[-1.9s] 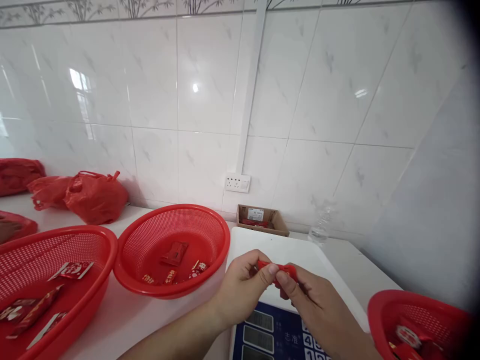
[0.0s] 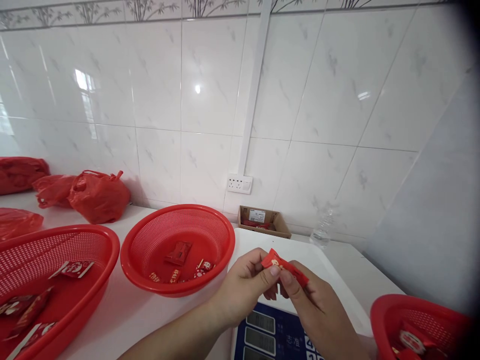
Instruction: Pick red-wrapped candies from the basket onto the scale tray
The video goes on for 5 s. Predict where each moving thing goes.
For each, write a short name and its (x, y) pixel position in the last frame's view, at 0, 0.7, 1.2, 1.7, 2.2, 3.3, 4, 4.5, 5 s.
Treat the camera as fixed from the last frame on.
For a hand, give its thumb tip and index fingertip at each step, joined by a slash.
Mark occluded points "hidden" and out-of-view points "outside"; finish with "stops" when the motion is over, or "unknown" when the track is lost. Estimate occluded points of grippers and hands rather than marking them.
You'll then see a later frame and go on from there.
small red candy with gold lettering: (283, 267) (278, 283) (270, 278) (272, 276) (271, 274) (270, 290) (270, 271) (291, 297) (291, 297)
left hand: (282, 264)/(273, 276) (296, 300)/(272, 294) (283, 267)/(265, 288) (282, 271)/(272, 290) (288, 280)/(275, 293) (231, 229)/(237, 227) (243, 237)/(248, 236) (268, 255)/(268, 252) (285, 270)/(282, 266)
right hand: (280, 265)/(282, 295) (273, 283)/(278, 309) (268, 279)/(272, 304) (271, 278)/(282, 305) (280, 272)/(284, 304) (269, 282)/(269, 264) (261, 277)/(264, 259) outside/(409, 316) outside

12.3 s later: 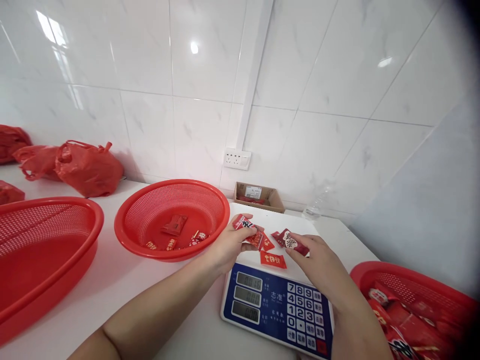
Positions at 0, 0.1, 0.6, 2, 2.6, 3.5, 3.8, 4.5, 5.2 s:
large red packet with black character: (248, 230) (249, 231) (250, 232) (263, 255) (274, 240) (264, 239) (262, 237) (267, 237) (270, 234)
dark red candy packet with white print: (291, 242) (290, 245) (287, 251) (278, 239) hidden hidden hidden hidden hidden
left hand: (255, 229)/(252, 219) (256, 229)/(253, 219) (258, 228)/(255, 219) (278, 240)/(270, 243) (270, 228)/(266, 240) (273, 234)/(279, 242) (270, 231)/(279, 237) (265, 225)/(281, 244) (273, 235)/(274, 250)
right hand: (290, 246)/(286, 233) (292, 247)/(284, 239) (294, 252)/(283, 248) (256, 247)/(267, 267) (267, 230)/(261, 245) (266, 234)/(272, 254) (269, 232)/(270, 252) (266, 235)/(259, 245) (270, 229)/(258, 243)

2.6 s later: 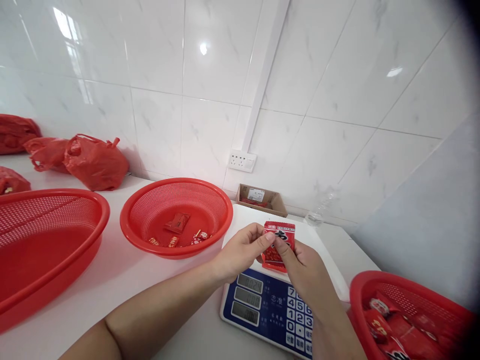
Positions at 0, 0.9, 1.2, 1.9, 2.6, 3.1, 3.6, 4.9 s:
large red packet with black character: (278, 243) (269, 241) (267, 239) (272, 239) (276, 236) (275, 237) (278, 240) (283, 252)
left hand: (276, 230)/(270, 243) (279, 237)/(283, 244) (276, 233)/(283, 240) (271, 227)/(285, 247) (279, 237)/(277, 253) (281, 242)/(278, 255) (273, 236)/(276, 260) (277, 252)/(272, 271)
right hand: (272, 233)/(264, 247) (271, 236)/(276, 256) (274, 234)/(274, 254) (272, 237)/(263, 247) (276, 231)/(262, 244) (270, 242)/(265, 248) (269, 242)/(261, 251) (271, 256)/(262, 270)

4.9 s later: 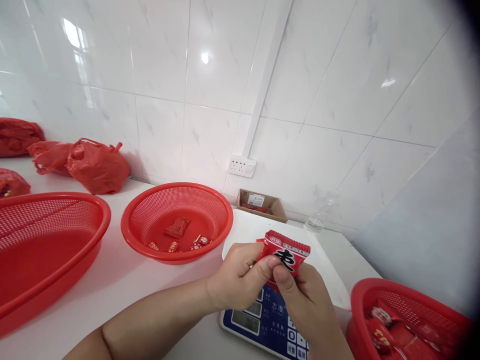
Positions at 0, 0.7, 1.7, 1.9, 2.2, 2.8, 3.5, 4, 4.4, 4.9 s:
large red packet with black character: (283, 258) (294, 261) (293, 265) (296, 266) (297, 265) (289, 259) (289, 261) (285, 255) (287, 257) (296, 271)
left hand: (278, 258)/(273, 277) (298, 286)/(277, 273) (288, 273)/(278, 281) (290, 276)/(281, 286) (293, 277)/(282, 286) (288, 271)/(290, 280) (286, 262)/(299, 276) (288, 267)/(294, 280) (286, 262)/(298, 270) (293, 276)/(295, 288)
right hand: (272, 262)/(263, 276) (276, 253)/(267, 267) (293, 272)/(262, 269) (291, 268)/(269, 271) (294, 261)/(275, 271) (290, 265)/(280, 282) (288, 269)/(275, 276) (285, 265)/(270, 269) (289, 266)/(274, 275) (290, 286)/(275, 275)

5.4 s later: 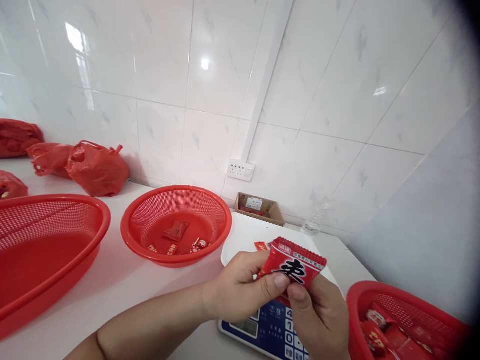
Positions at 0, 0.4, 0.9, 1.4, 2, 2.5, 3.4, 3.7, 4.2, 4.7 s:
large red packet with black character: (292, 270) (305, 274) (305, 272) (306, 273) (306, 271) (309, 282) (306, 278) (298, 251) (285, 253) (288, 255)
left hand: (289, 278)/(295, 290) (292, 284)/(287, 292) (295, 284)/(282, 291) (290, 282)/(283, 292) (291, 282)/(277, 295) (290, 278)/(262, 289) (282, 258)/(278, 282) (286, 256)/(281, 277) (281, 252)/(271, 265) (285, 252)/(275, 266)
right hand: (289, 282)/(271, 278) (294, 292)/(274, 288) (291, 290)/(271, 285) (293, 287)/(270, 289) (287, 293)/(272, 267) (287, 289)/(265, 277) (273, 275)/(260, 265) (289, 250)/(272, 258) (283, 248)/(265, 255) (283, 252)/(274, 272)

